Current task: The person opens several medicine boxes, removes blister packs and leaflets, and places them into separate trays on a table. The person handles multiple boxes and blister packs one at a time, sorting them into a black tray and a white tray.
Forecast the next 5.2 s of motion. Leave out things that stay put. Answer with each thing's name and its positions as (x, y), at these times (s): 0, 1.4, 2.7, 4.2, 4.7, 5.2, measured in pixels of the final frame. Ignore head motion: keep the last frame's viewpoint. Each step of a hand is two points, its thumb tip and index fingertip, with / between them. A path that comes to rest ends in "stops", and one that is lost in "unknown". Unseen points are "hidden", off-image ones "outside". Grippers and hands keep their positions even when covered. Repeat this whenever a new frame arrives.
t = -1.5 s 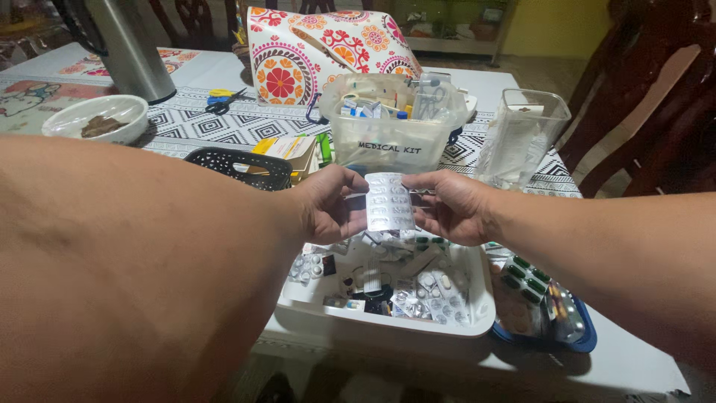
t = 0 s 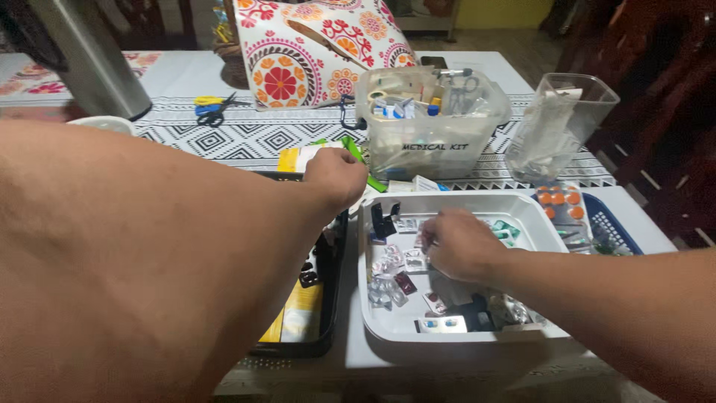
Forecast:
left hand: (359, 169)/(358, 169) (418, 181)/(420, 185) (417, 182)/(422, 190) (424, 193)/(429, 198) (432, 195)/(434, 200) (433, 195)/(438, 200)
right hand: (435, 253)/(428, 247) (437, 191)/(443, 179) (441, 193)/(442, 179) unknown

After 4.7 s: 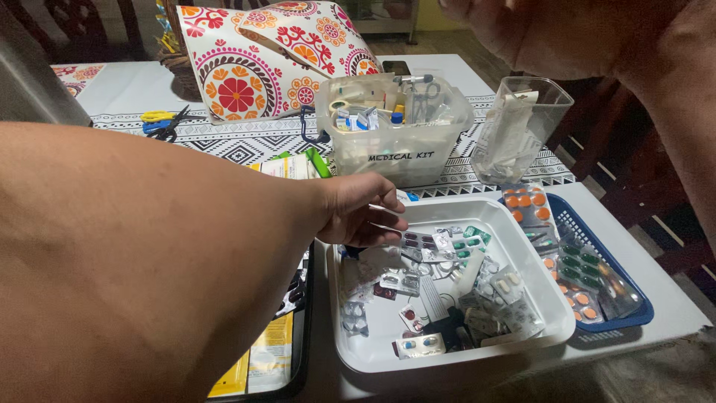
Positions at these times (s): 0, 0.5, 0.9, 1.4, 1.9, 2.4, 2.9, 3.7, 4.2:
small silver capsule blister pack: (401, 282) (401, 282) (401, 282) (401, 282) (429, 262) (417, 285) (422, 231) (430, 235) (435, 238)
small blister pack with pink pills: hidden hidden hidden hidden (370, 280) hidden hidden hidden (414, 211)
left hand: (395, 209)/(398, 213) (396, 208)/(402, 212) (394, 214)/(397, 217) (376, 206)/(378, 210) (374, 195)/(378, 202) (373, 232)/(372, 235) (403, 212)/(411, 220) (340, 174)/(351, 183) (399, 201)/(408, 210)

